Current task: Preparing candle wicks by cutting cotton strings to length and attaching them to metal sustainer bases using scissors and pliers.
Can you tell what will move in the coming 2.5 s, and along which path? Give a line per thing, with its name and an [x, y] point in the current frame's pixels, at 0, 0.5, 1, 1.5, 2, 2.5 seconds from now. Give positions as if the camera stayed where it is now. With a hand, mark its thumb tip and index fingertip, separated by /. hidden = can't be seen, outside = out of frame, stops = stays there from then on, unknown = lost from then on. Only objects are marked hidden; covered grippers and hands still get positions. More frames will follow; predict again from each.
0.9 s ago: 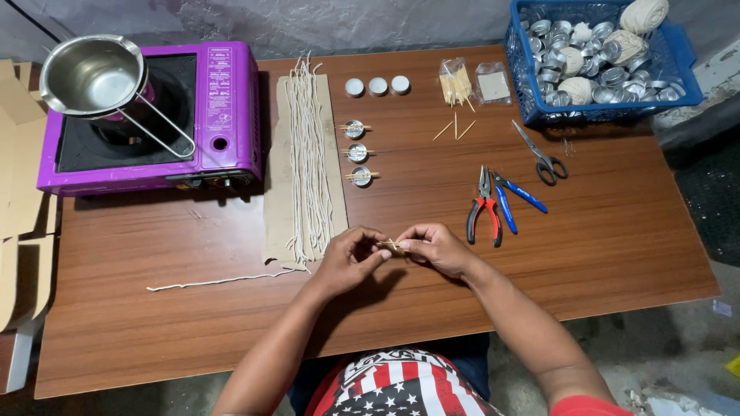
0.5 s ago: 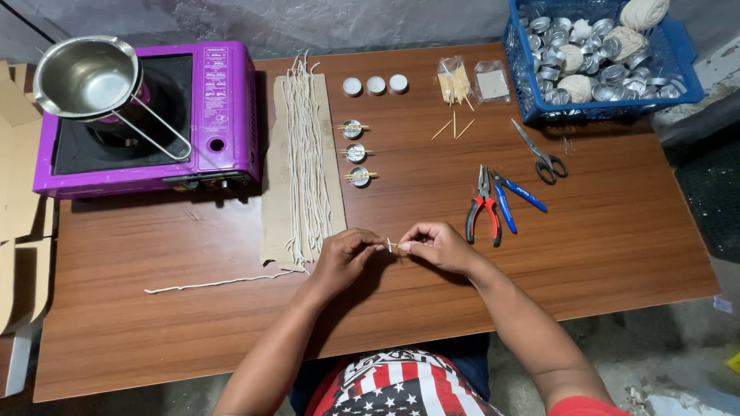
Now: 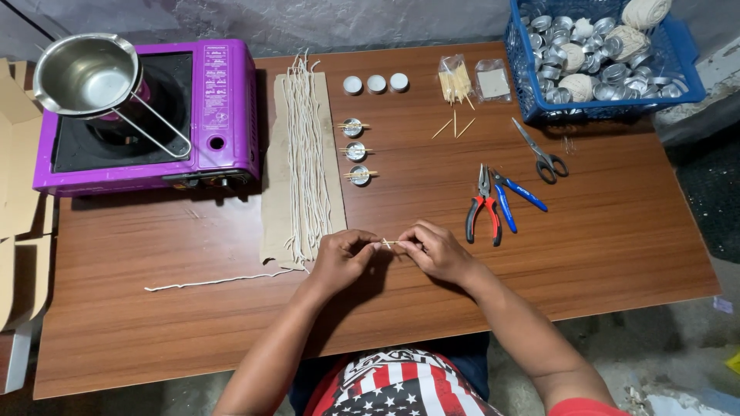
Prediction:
toothpick holder with short cotton wick: [387, 243] [386, 242] [386, 240] [376, 233] [361, 231] [354, 226]
left hand: [377, 246]/[380, 241] [377, 247]/[380, 242] [375, 243]/[378, 239] [364, 237]/[367, 234] [348, 233]/[352, 231] [341, 231]/[343, 227]
right hand: [401, 242]/[401, 240] [401, 243]/[401, 242] [400, 237]/[400, 235] [421, 216]/[420, 214] [555, 93]/[573, 87] [567, 82]/[565, 91]

